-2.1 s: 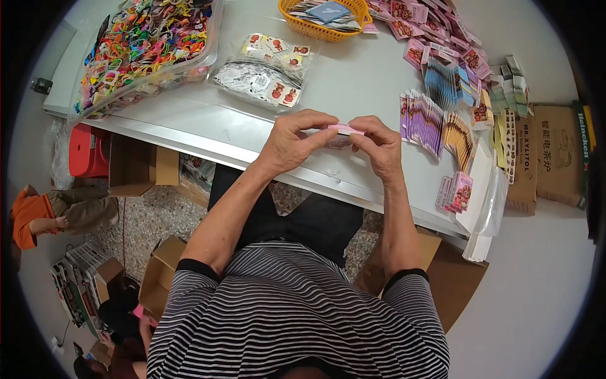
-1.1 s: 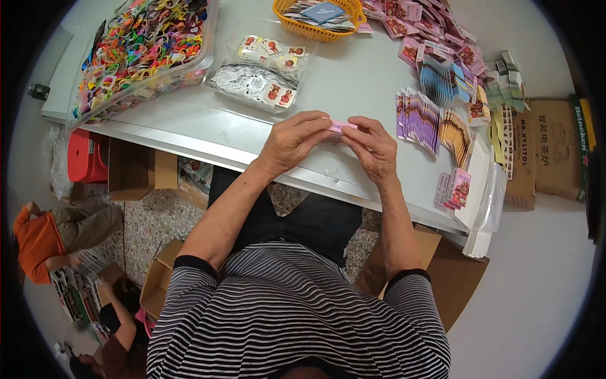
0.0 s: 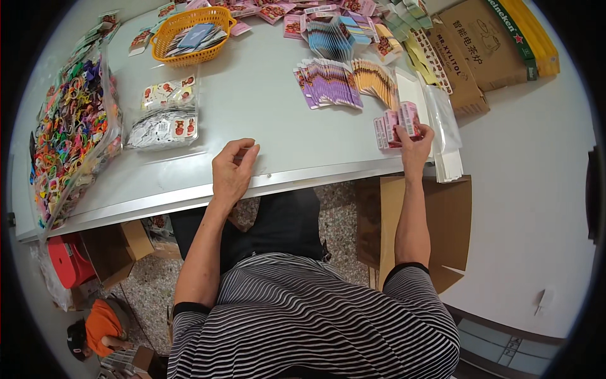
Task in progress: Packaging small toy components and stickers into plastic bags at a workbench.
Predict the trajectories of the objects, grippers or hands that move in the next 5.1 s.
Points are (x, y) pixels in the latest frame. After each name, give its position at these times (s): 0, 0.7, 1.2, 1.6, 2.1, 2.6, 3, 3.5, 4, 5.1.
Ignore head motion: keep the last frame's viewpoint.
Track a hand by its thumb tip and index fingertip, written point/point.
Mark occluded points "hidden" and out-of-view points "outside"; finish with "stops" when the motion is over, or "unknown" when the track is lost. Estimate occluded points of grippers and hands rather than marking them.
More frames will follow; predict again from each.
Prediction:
small pink carton: (240, 28) (240, 28) (240, 28) (248, 15) (261, 55) (208, 157) (182, 185) (202, 214) (203, 221) (151, 204)
blue and pink card packet: (195, 36) (195, 36) (195, 36) (195, 36) (195, 36) (197, 33) (211, 27) (212, 165) hidden hidden
left hand: (256, 148)/(252, 143) (258, 151)/(257, 147) (260, 150)/(259, 146) (261, 156)/(259, 153) (260, 145)/(242, 123) (225, 165)/(219, 155) (199, 190)/(195, 180) (217, 214)/(209, 199) (221, 225)/(214, 207) (168, 210)/(164, 196)
right hand: (400, 125)/(417, 124) (394, 132)/(413, 127) (324, 81)/(331, 66) (248, 38)/(244, 23) (292, 58)/(285, 53) (186, 34)/(196, 17) (207, 24)/(204, 19) (210, 167)/(198, 133) (208, 197)/(181, 182) (173, 75)/(176, 79)

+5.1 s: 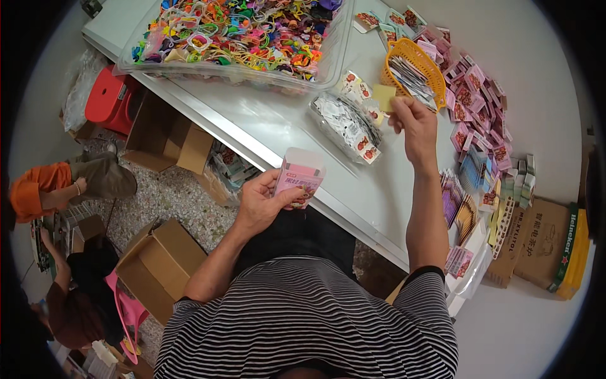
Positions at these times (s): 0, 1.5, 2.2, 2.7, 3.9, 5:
small pink carton: (299, 180) (308, 184) (309, 183) (312, 183) (366, 136) (315, 142)
small sticker: hidden hidden (386, 131) (383, 135) (401, 128) hidden
left hand: (297, 191)/(298, 173) (305, 193)/(304, 176) (305, 191)/(304, 172) (306, 191)/(305, 175) (354, 151)/(352, 133) (313, 159)/(310, 139)
right hand: (395, 102)/(389, 104) (375, 126)/(377, 120) (392, 131)/(394, 128) (392, 136)/(393, 134) (407, 135)/(408, 135) (303, 53)/(302, 44)

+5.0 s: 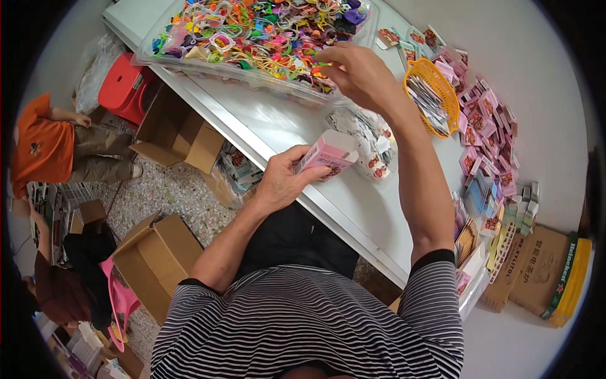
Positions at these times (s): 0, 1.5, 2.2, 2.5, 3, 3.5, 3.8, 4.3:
small pink carton: (329, 156) (321, 152) (330, 166) (319, 161) (303, 162) (302, 161) (314, 151) (334, 168)
black elastic band toy: hidden hidden hidden hidden hidden (346, 39) (385, 45) (378, 152)
left hand: (324, 171)/(323, 152) (317, 165)/(319, 149) (324, 179)/(327, 160) (315, 174)/(316, 156) (302, 174)/(302, 157) (301, 172)/(301, 156) (312, 164)/(310, 146) (330, 180)/(330, 162)
right hand: (325, 66)/(324, 56) (392, 34)/(380, 39) (355, 162)/(351, 144) (353, 79)/(349, 66) (336, 53)/(338, 51) (348, 41)/(350, 41) (400, 31)/(391, 34) (399, 134)/(386, 132)

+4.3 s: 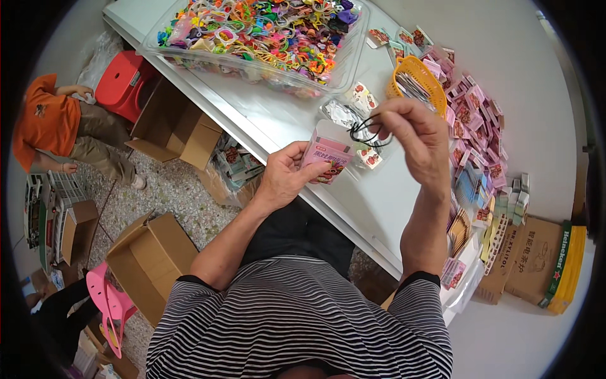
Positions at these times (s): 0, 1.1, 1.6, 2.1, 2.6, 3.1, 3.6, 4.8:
small pink carton: (328, 154) (323, 162) (332, 175) (365, 200) (371, 200) stops
black elastic band toy: (370, 132) (328, 160) hidden hidden hidden hidden hidden hidden
left hand: (325, 165)/(324, 149) (322, 175)/(321, 156) (334, 190)/(334, 170) (357, 205)/(363, 189) (360, 199)/(367, 192) (363, 202)/(371, 190) (363, 197)/(371, 187) (360, 205)/(371, 196)
right hand: (388, 115)/(377, 114) (348, 183)/(351, 152) (349, 199)/(350, 175) (387, 202)/(378, 194) (379, 203)/(376, 195) (380, 207)/(380, 196) (379, 204)/(380, 195) (374, 209)/(379, 201)

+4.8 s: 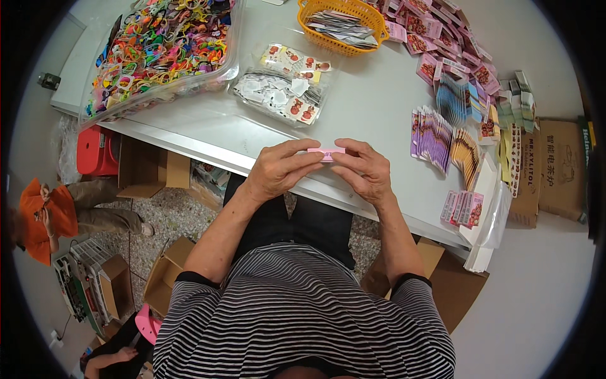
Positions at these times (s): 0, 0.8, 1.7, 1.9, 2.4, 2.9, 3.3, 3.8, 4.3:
small pink carton: (327, 153) (446, 184) (476, 210) (475, 210) (473, 211) (437, 222) (414, 219) (418, 217) (417, 213)
stack of pink cartons: (461, 208) (461, 208) (461, 208) (461, 208) (464, 208) (447, 206) (428, 200) stops
left hand: (315, 167)/(320, 154) (338, 171)/(337, 156) (328, 170)/(329, 165) (331, 170)/(331, 164) (470, 204)/(444, 197) (435, 230)/(450, 175) (409, 224)/(436, 168) (409, 218)/(435, 164) (408, 215)/(436, 164)
right hand: (335, 166)/(334, 155) (430, 197)/(455, 187) (465, 209)/(480, 211) (475, 209)/(481, 212) (476, 208)/(462, 206) (430, 228)/(450, 199) (397, 221)/(437, 187) (447, 192)/(445, 177) (443, 184)/(444, 170)

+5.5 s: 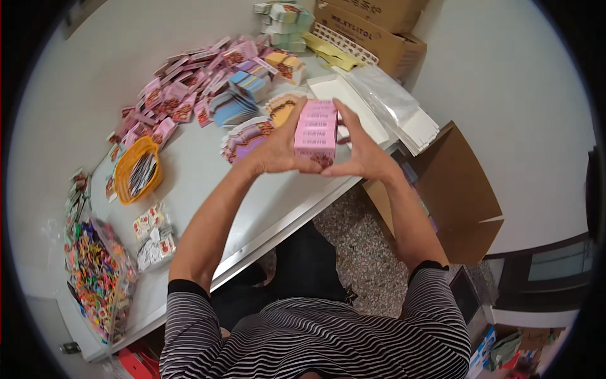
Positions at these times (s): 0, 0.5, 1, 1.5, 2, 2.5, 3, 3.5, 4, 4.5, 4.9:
small pink carton: (314, 155) (333, 96) (325, 93) (322, 88) (318, 87) (314, 90) (316, 92) (315, 91) hidden hidden hidden
stack of pink cartons: (316, 131) (339, 83) (334, 88) (333, 85) (331, 85) (329, 86) (332, 89) (331, 86) (341, 86) (346, 83) (336, 78)
left hand: (319, 173)/(305, 96) (331, 105)/(340, 55) (318, 103)/(340, 68) (315, 99)/(335, 75) (329, 74)/(324, 74) (341, 71)/(337, 68) (345, 69)/(337, 65) (340, 69)/(332, 65) (344, 71)/(336, 72) (335, 69)/(330, 63) (173, 179)/(165, 170)
right hand: (324, 177)/(335, 101) (336, 111)/(359, 66) (324, 107)/(351, 75) (320, 102)/(350, 76) (320, 100)/(347, 75) (317, 99)/(351, 75) (328, 98)/(346, 84) (322, 96)/(324, 99) (324, 99)/(329, 98) (326, 98)/(329, 95) (336, 97)/(337, 96)

